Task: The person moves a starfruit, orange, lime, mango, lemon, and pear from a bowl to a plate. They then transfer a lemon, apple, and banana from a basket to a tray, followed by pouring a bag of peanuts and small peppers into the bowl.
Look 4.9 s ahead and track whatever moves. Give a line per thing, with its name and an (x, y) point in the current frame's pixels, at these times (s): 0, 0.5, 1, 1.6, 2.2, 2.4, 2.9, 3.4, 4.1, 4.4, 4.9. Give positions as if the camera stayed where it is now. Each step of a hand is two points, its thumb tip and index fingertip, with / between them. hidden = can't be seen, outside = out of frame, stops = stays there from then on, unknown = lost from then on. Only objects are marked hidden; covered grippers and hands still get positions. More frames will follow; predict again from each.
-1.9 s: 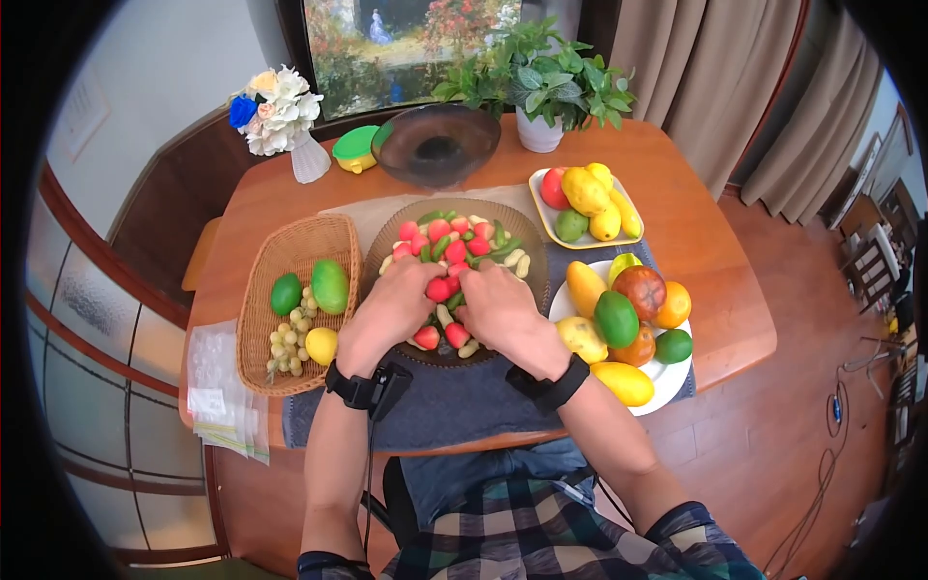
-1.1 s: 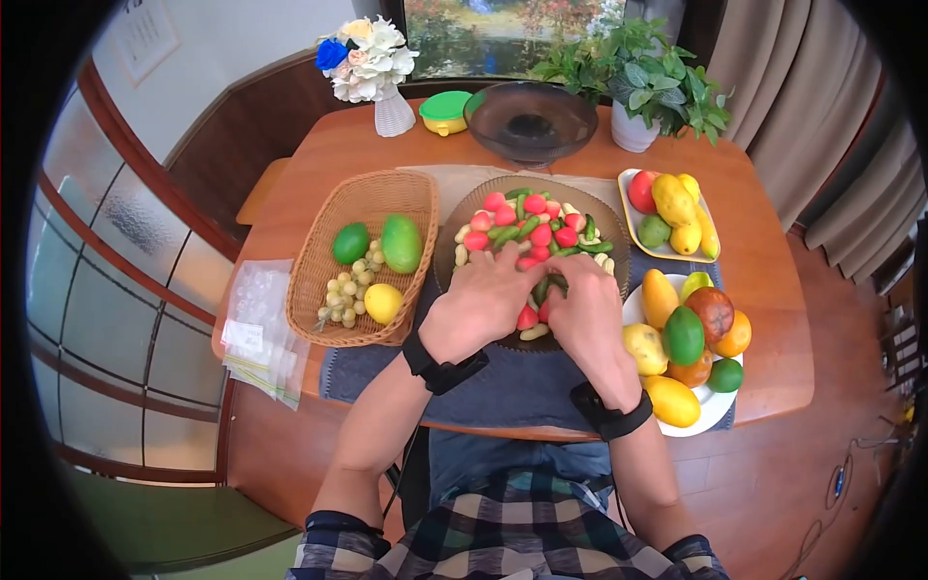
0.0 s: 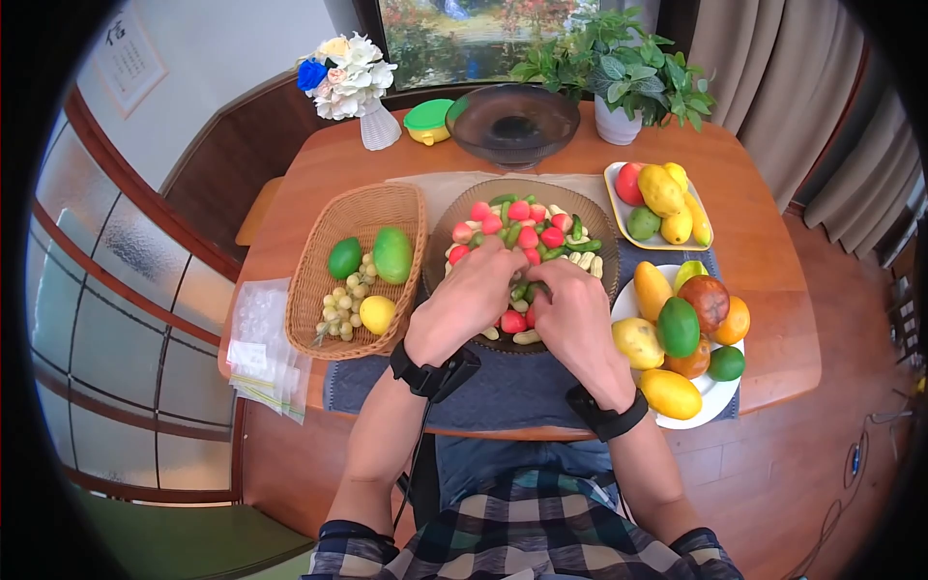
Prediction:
handful of small red fruits, peppers and peanuts: (512, 270) (506, 266) (383, 248) (364, 273) (365, 285) stops
handful of small red fruits, peppers and peanuts: hidden hidden (498, 306) (498, 306) (508, 295) (512, 291) (524, 278) (513, 263) (348, 261) (358, 263) (358, 263)
left hand: (500, 292)/(521, 266) (493, 279)/(515, 255) (400, 255)/(409, 226) (363, 288)/(365, 247) (523, 329)/(544, 273) (521, 315)/(536, 273) (513, 293)/(526, 268) (497, 276)/(511, 247) (352, 278)/(349, 254) (362, 259)/(362, 229) (515, 317)/(516, 259)
right hand: (545, 290)/(534, 275) (547, 288)/(538, 278) (556, 290)/(548, 281) (553, 289)/(546, 281) (567, 289)/(558, 279) (564, 291)/(555, 280) (564, 290)/(556, 282) (565, 290)/(557, 282) (563, 293)/(555, 285) stops

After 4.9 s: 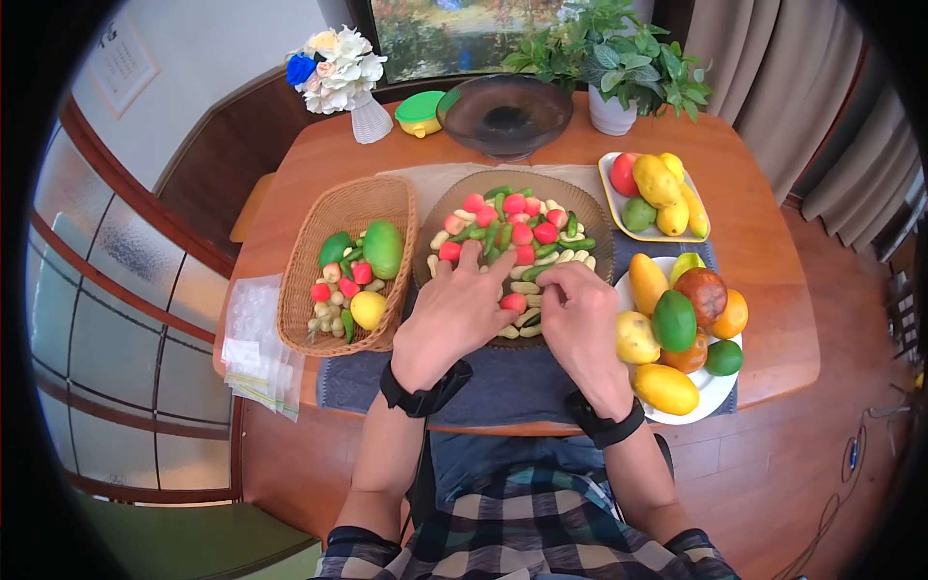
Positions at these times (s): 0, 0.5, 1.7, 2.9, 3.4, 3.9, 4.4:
handful of peanuts and small red fruits: (492, 276) (504, 274) (329, 293) (336, 298) (336, 298) (336, 298) hidden
handful of small red fruits and peanuts: hidden hidden (471, 258) (493, 237) (489, 247) (487, 250) (352, 269)
handful of green peppers and small red fruits: hidden hidden (512, 223) (528, 236) (519, 241) (522, 235) (379, 219)
left hand: (507, 311)/(508, 252) (500, 287)/(514, 268) (331, 294)/(336, 274) (473, 283)/(496, 250) (475, 269)/(489, 255) (468, 268)/(486, 250) (338, 276)/(343, 255)
right hand: (552, 288)/(543, 279) (536, 297)/(538, 245) (530, 300)/(503, 221) (544, 277)/(542, 268) (523, 295)/(521, 265) (546, 264)/(530, 265) (367, 223)/(358, 210)

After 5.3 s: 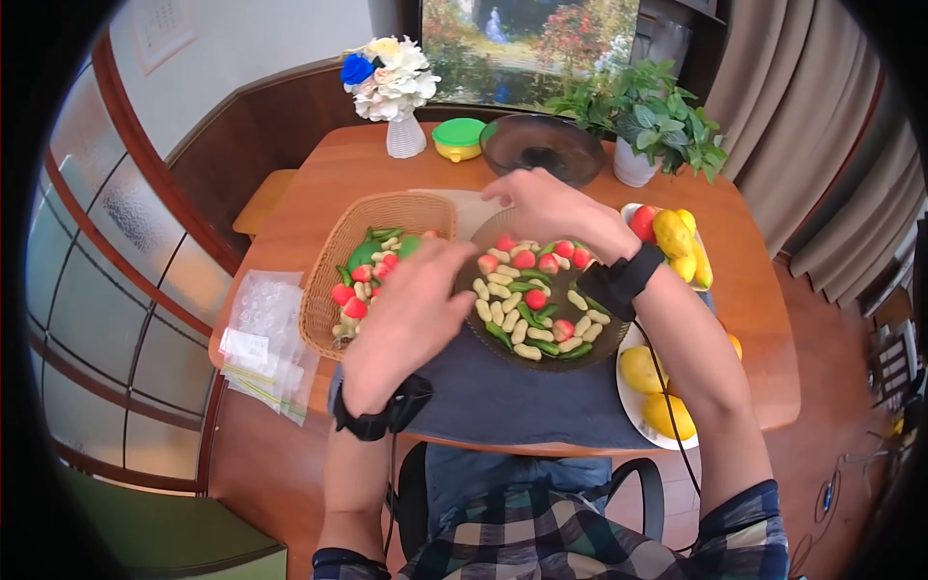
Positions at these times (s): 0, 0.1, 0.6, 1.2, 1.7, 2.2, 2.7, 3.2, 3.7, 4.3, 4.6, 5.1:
handful of peanuts and green peppers: (500, 302) (500, 302) (530, 296) (528, 282) (531, 281) (517, 277) (387, 287) (386, 287) (377, 302) stops
handful of small red fruits and peanuts: (554, 260) (554, 260) (543, 270) (564, 273) (565, 264) (546, 241) (409, 220) (388, 227) stops
handful of peanuts and green peppers: hidden hidden hidden hidden hidden (506, 326) (506, 326) (506, 326) (506, 326) (514, 306) (514, 292) (520, 284)
handful of peanuts and small red fruit: hidden hidden hidden hidden hidden hidden hidden hidden (573, 326) (559, 301) (564, 296) (574, 286)
left hand: (464, 291)/(464, 241) (513, 312)/(513, 257) (521, 339)/(540, 295) (516, 297)/(531, 282) (516, 297)/(529, 280) (510, 292)/(521, 271) (389, 314)/(395, 289) (393, 307)/(393, 268) (516, 316)/(517, 272) (519, 321)/(531, 303) (526, 305)/(529, 296) (524, 295)/(530, 287)
right hand: (503, 219)/(487, 191) (554, 267)/(513, 227) (570, 308)/(543, 272) (568, 276)/(547, 271) (570, 275)/(553, 268) (562, 259)/(547, 250) (416, 224)/(404, 219) (407, 220)/(382, 199) (527, 236)/(497, 193) (569, 322)/(550, 297) (572, 304)/(563, 294) (584, 291)/(571, 289)

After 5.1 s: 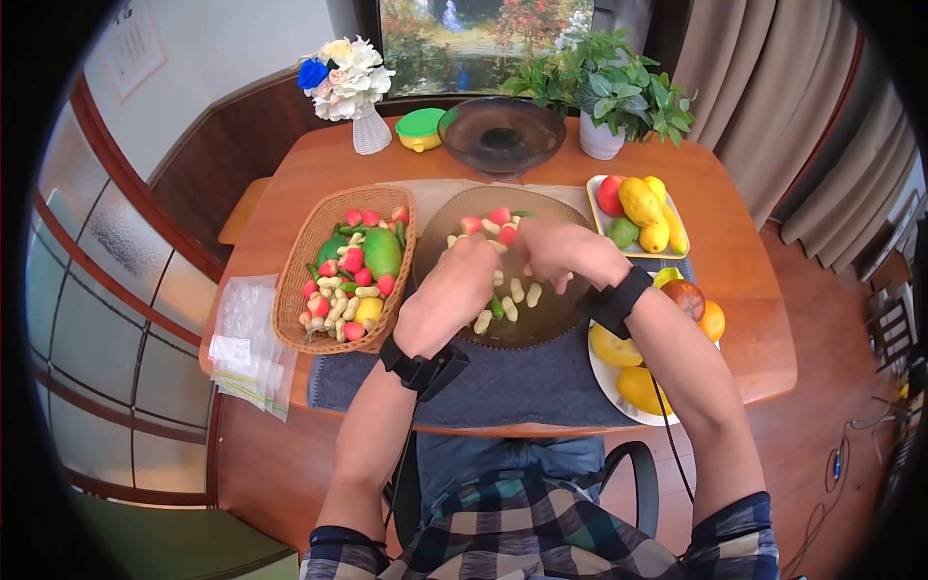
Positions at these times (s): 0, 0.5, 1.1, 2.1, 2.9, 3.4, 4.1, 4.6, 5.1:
handful of peanuts and green peppers: (484, 265) (403, 255) (345, 284) (335, 298) (335, 298) (335, 298) hidden hidden hidden
handful of peanuts and small red fruit: (532, 261) (459, 218) (341, 249) (348, 257) (348, 257) (348, 257) hidden hidden hidden
handful of peanuts and green peppers: hidden (459, 305) hidden (491, 281) (480, 272) (474, 269) (348, 269) (352, 273) (359, 276)
handful of peanuts and small red fruit: (497, 222) (497, 222) (497, 222) (502, 235) (522, 250) (511, 242) (347, 232) (357, 227) (357, 227)
handful of peanuts and small red fruit: hidden hidden hidden hidden hidden hidden hidden (501, 237) (514, 252)
left hand: (482, 275)/(489, 266) (401, 264)/(411, 252) (340, 298)/(343, 273) (480, 320)/(513, 259) (477, 285)/(490, 274) (467, 279)/(481, 264) (344, 273)/(348, 253) (339, 271)/(339, 236) (514, 329)/(534, 291)
right hand: (546, 266)/(533, 265) (479, 226)/(454, 221) (352, 248)/(328, 245) (539, 268)/(488, 230) (531, 260)/(524, 257) (518, 244)/(511, 248) (360, 233)/(339, 228) (429, 201)/(402, 190) (529, 258)/(488, 243)

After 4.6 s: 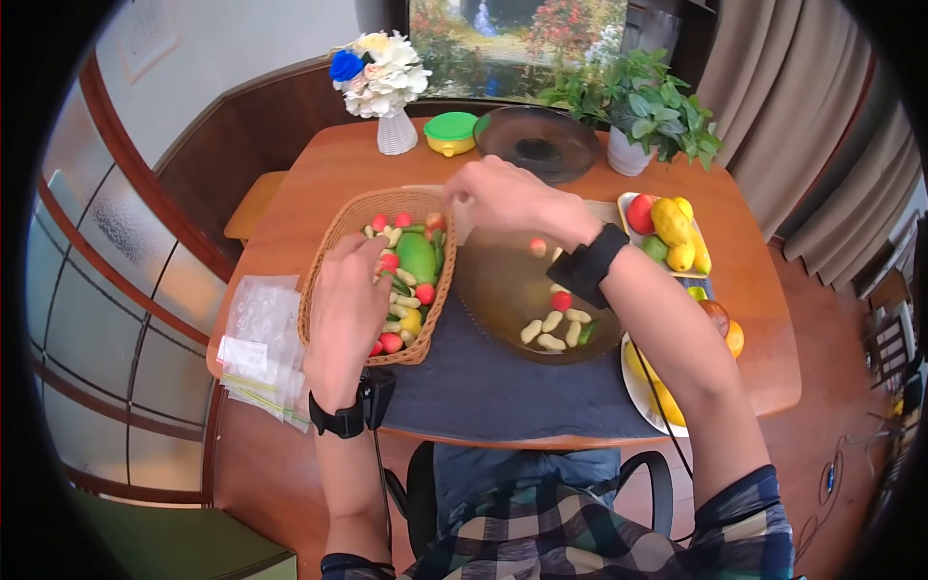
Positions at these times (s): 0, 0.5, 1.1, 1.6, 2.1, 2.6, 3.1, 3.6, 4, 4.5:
handful of peanuts and small red fruit: (548, 326) (552, 311) (540, 315) (540, 302) (516, 272) (386, 271) (393, 297) stops
handful of peanuts and small red fruit: (548, 252) (553, 266) (560, 289) (565, 284) (528, 242) (387, 233) stops
small green pepper: (586, 333) (586, 333) (586, 333) (586, 333) (586, 333) (586, 333) (586, 333) (526, 316) (536, 303) (546, 298)
peanut in shell: (577, 315) (577, 315) (577, 315) (577, 315) (577, 315) (577, 315) (577, 315) (577, 315) (537, 319) hidden
left hand: (381, 279)/(382, 242) (555, 344)/(574, 306) (539, 329)/(556, 311) (528, 309)/(549, 299) (506, 289)/(527, 276) (375, 289)/(391, 261) (375, 284)/(388, 256) (499, 305)/(516, 293) (507, 312)/(519, 298) (539, 304)/(541, 287)
right hand: (478, 211)/(446, 197) (565, 272)/(524, 255) (581, 314)/(555, 306) (581, 301)/(565, 287) (538, 259)/(527, 242) (404, 239)/(377, 227) (409, 228)/(373, 207) (545, 338)/(538, 317) (549, 330)/(530, 310) (561, 301)/(552, 292)

